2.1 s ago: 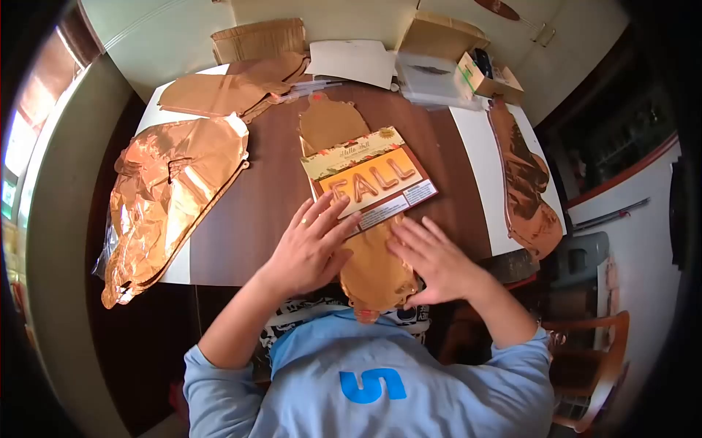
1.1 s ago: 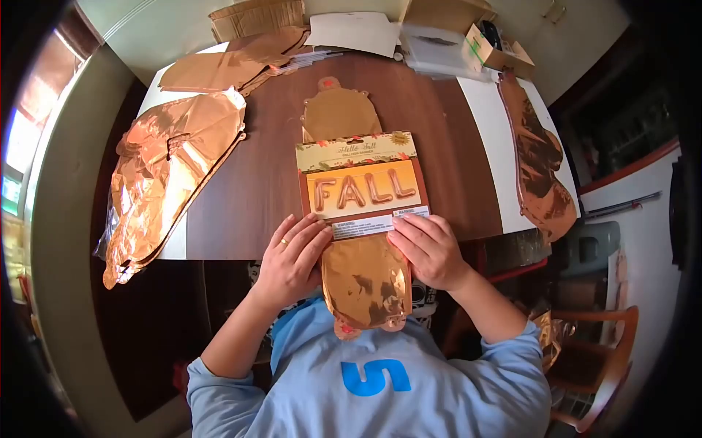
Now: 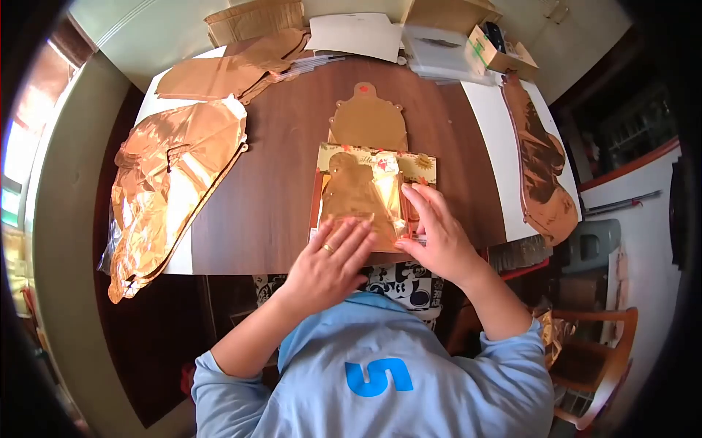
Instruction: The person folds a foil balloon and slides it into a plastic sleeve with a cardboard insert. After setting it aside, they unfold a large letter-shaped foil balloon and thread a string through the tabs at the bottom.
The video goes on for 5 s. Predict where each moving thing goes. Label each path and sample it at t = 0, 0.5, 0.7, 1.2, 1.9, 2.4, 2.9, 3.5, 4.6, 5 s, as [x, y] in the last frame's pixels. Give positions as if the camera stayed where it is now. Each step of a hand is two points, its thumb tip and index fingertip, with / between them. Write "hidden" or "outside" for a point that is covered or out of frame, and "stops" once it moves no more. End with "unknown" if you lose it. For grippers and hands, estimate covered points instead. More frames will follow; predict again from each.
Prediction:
gold foil letter balloon: [362, 192] [368, 192] [366, 195] [367, 190] [389, 183] [361, 184] [353, 179] [353, 182] [360, 191] [351, 174]
FALL printed cardboard insert: [378, 197] [379, 210] [391, 176] [456, 164] stops
left hand: [359, 282]/[375, 239] [354, 290]/[375, 251] [350, 279]/[371, 257] [345, 275]/[357, 262] [358, 295]/[340, 254] [336, 247]/[311, 193] [343, 287]/[348, 246] [338, 295]/[343, 258] [347, 177]/[352, 129] [373, 256]/[384, 206]
right hand: [401, 243]/[407, 186] [419, 180]/[421, 159] [430, 142]/[432, 138] [448, 215]/[454, 170] [449, 239]/[439, 227] [418, 266]/[412, 258] [368, 292]/[359, 248] [355, 302]/[348, 257] [354, 302]/[340, 265] [357, 300]/[337, 265]

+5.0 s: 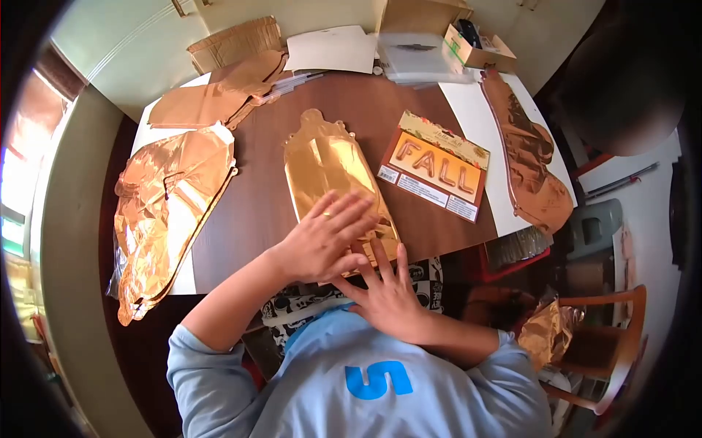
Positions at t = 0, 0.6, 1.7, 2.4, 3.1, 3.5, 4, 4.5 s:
gold foil letter balloon: [335, 186] [342, 179] [318, 191] [354, 205] [348, 213] [342, 210] [336, 207] [348, 201]
FALL printed cardboard insert: [434, 166] [434, 166] [465, 169] [390, 237] [375, 241] stops
left hand: [362, 262]/[369, 213] [361, 253]/[357, 197] [309, 261]/[316, 229] [362, 279]/[372, 251] [349, 297]/[338, 262] [347, 294]/[338, 260] [347, 293]/[339, 259] [319, 268]/[315, 247]
right hand: [354, 306]/[329, 274] [354, 306]/[336, 274] [482, 233]/[481, 218] [394, 286]/[383, 273] [428, 257]/[426, 259] [409, 247]/[408, 243] [390, 253]/[395, 256] [416, 231]/[418, 235]

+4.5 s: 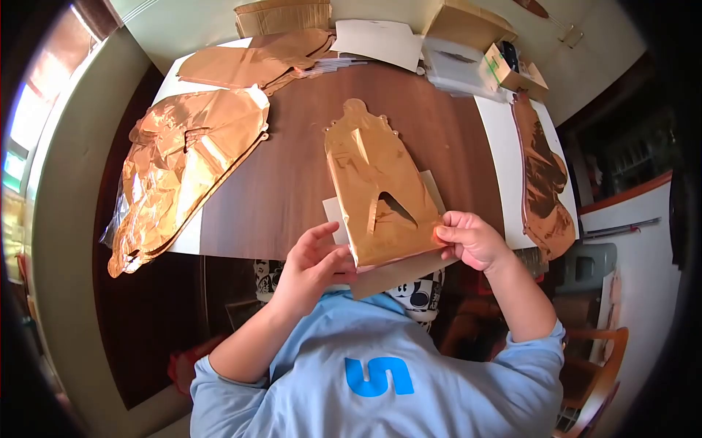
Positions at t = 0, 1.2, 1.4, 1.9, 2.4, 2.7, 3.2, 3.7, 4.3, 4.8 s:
left hand: [342, 247]/[337, 226] [357, 229]/[333, 196] [356, 222]/[330, 193] [354, 228]/[324, 180] [356, 229]/[324, 178] [352, 235]/[361, 200] [340, 280]/[352, 259] [364, 264]/[371, 241] [402, 166]/[416, 127] [345, 224]/[351, 176]
right hand: [439, 227]/[439, 231] [432, 235]/[445, 244] [434, 231]/[445, 236] [432, 235]/[438, 203] [381, 288]/[376, 246] [378, 289]/[373, 244] [377, 292]/[368, 247] stops

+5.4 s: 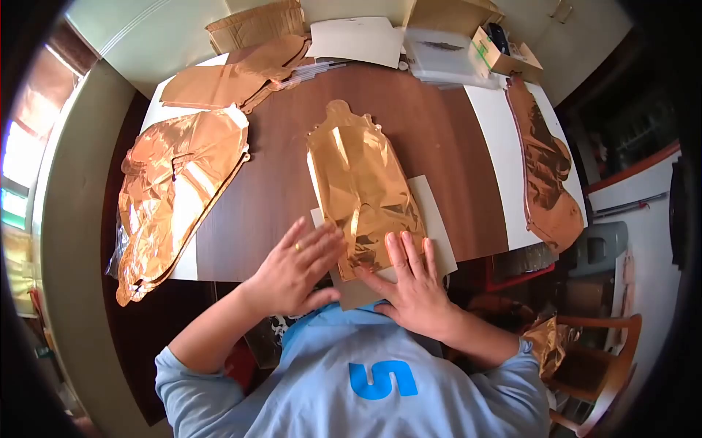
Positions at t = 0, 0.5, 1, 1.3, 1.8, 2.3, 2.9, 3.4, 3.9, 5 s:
gold foil letter balloon: [362, 192] [370, 196] [365, 211] [341, 254] [381, 287] [377, 291] [387, 300] [387, 312] [378, 339] [380, 253]
FALL printed cardboard insert: [383, 241] [383, 241] [372, 276] [366, 303] [379, 331] [383, 330] [387, 337] [387, 342] [382, 350] [380, 264]
left hand: [342, 296]/[346, 241] [362, 174]/[368, 132] [302, 292]/[321, 292] [326, 291]/[330, 277] [350, 325]/[358, 309] [339, 305]/[345, 297] [339, 317]/[332, 285] [337, 323]/[341, 306] [330, 339]/[326, 331] [377, 247]/[382, 213]
right hand: [379, 310]/[357, 269] [381, 301]/[360, 266] [387, 307]/[364, 283] [381, 360]/[359, 333] [420, 290]/[411, 280] [416, 281]/[410, 282] [439, 299]/[458, 249] [441, 313]/[430, 304] [428, 333]/[422, 322] [426, 211]/[451, 212]

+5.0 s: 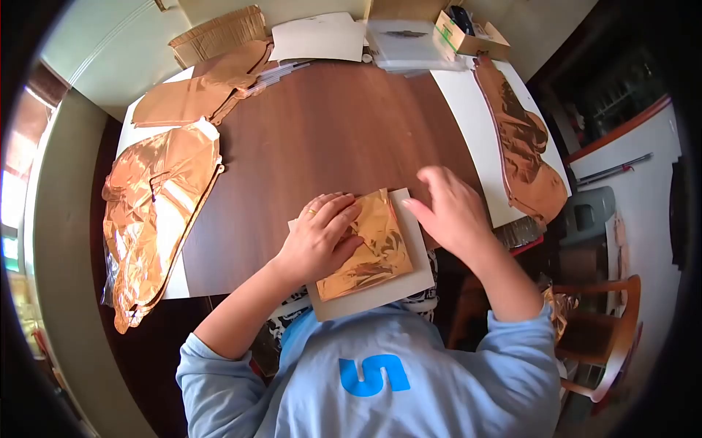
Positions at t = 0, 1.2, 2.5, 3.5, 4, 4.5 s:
gold foil letter balloon: [362, 246] [355, 257] [341, 243] [334, 237] [352, 234] [351, 234]
FALL printed cardboard insert: [364, 257] [364, 266] [349, 251] [349, 251] [349, 251] [439, 244]
left hand: [358, 241]/[359, 207] [347, 211]/[337, 216] [348, 261]/[341, 208] [306, 255]/[283, 205] [350, 246]/[331, 202] [349, 247]/[331, 199]
right hand: [403, 199]/[428, 198] [412, 279]/[408, 270] [346, 249]/[354, 203] [345, 243]/[360, 193] [427, 262]/[434, 262] [494, 247]/[485, 248]

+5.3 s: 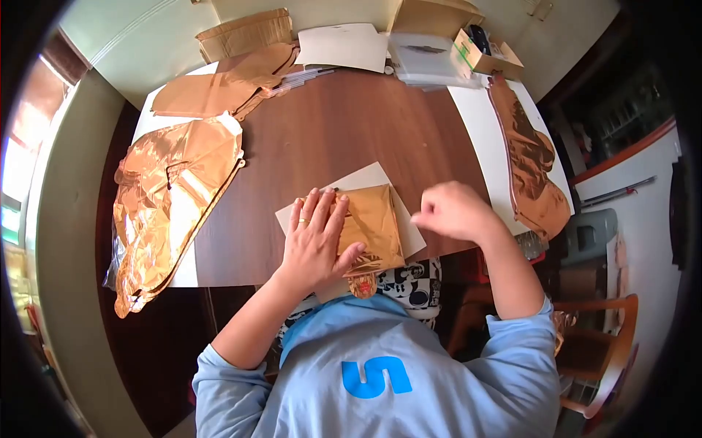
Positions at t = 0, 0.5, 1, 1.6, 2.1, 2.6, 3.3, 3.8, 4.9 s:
gold foil letter balloon: [360, 230] [352, 231] [364, 238] [355, 241] [368, 238] [377, 220] [375, 221] [383, 211] [389, 223]
FALL printed cardboard insert: [353, 230] [353, 230] [368, 235] [362, 231] [373, 226] stops
small white ribbon roll: [388, 70] [388, 70] [388, 70] [388, 70] [388, 70] [388, 70] [415, 163] hidden hidden
left hand: [361, 244]/[342, 198] [350, 239]/[329, 197] [352, 252]/[341, 202] [349, 285]/[350, 248] [356, 280]/[361, 261] [346, 260]/[354, 237] [345, 256]/[353, 238] [354, 229]/[356, 215] [353, 261]/[367, 242]
right hand: [419, 220]/[431, 216] [371, 195]/[362, 180] [381, 198]/[366, 178] [355, 221]/[342, 196] [363, 219]/[346, 199] [387, 126]/[382, 120] [421, 166]/[426, 165] [393, 255]/[392, 217] [442, 226]/[444, 191]

